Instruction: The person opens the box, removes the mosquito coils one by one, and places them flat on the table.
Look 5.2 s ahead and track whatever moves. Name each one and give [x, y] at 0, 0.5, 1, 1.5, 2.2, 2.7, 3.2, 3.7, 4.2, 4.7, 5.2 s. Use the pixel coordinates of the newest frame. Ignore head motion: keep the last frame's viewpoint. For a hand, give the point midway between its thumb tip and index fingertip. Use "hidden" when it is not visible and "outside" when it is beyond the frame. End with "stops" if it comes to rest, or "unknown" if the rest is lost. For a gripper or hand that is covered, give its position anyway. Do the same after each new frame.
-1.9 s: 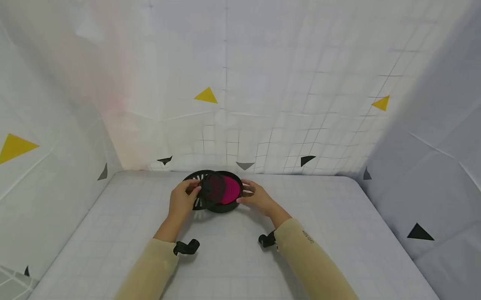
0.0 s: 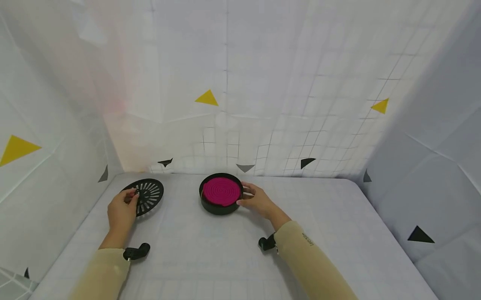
black slotted round lid: [141, 197] [132, 199] [130, 198] [127, 200] stops
left hand: [141, 192] [131, 193] [129, 193] [129, 194] [127, 196] [129, 194] [146, 193] [166, 192] [185, 189] [201, 187] [210, 186]

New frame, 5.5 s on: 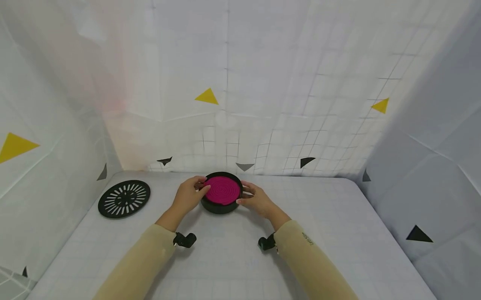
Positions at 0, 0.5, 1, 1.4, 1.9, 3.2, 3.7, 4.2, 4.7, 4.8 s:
left hand: [213, 183] [217, 180] [220, 181] [221, 181] [222, 180] [222, 177] [222, 179] [222, 179] [219, 177] [218, 177]

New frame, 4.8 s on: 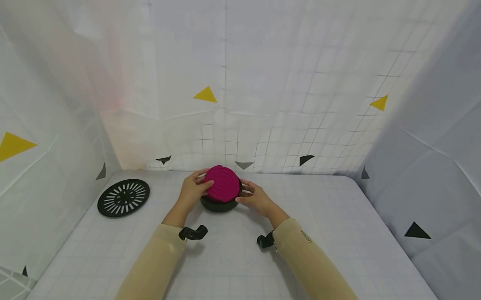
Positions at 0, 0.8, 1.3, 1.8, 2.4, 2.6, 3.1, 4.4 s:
magenta mosquito coil: [222, 183] [199, 179] [186, 182] [176, 186] [173, 191] [172, 193] stops
left hand: [217, 175] [191, 176] [178, 181] [168, 183] [163, 189] [163, 190] [163, 191] [162, 198]

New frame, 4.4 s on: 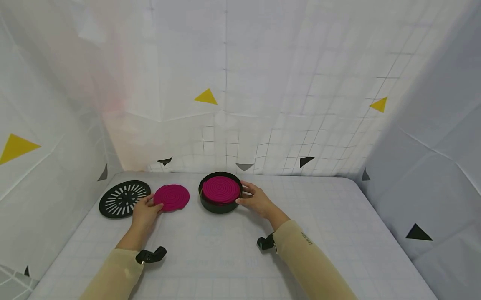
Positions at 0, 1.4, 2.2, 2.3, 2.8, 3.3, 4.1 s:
left hand: [162, 200] [160, 205] [161, 203] [163, 202] [172, 199] [183, 196] [199, 188]

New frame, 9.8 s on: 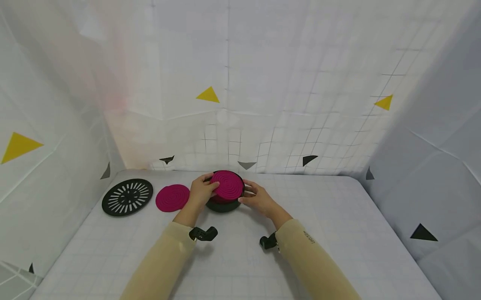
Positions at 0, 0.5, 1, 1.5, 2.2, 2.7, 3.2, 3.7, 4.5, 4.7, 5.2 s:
magenta mosquito coil: [226, 185] [224, 184] [218, 185] [208, 193] [193, 206] [185, 216] [174, 224] [164, 229] [162, 231] stops
left hand: [221, 178] [217, 178] [210, 179] [201, 187] [183, 199] [176, 209] [167, 216] [159, 220] [155, 222] stops

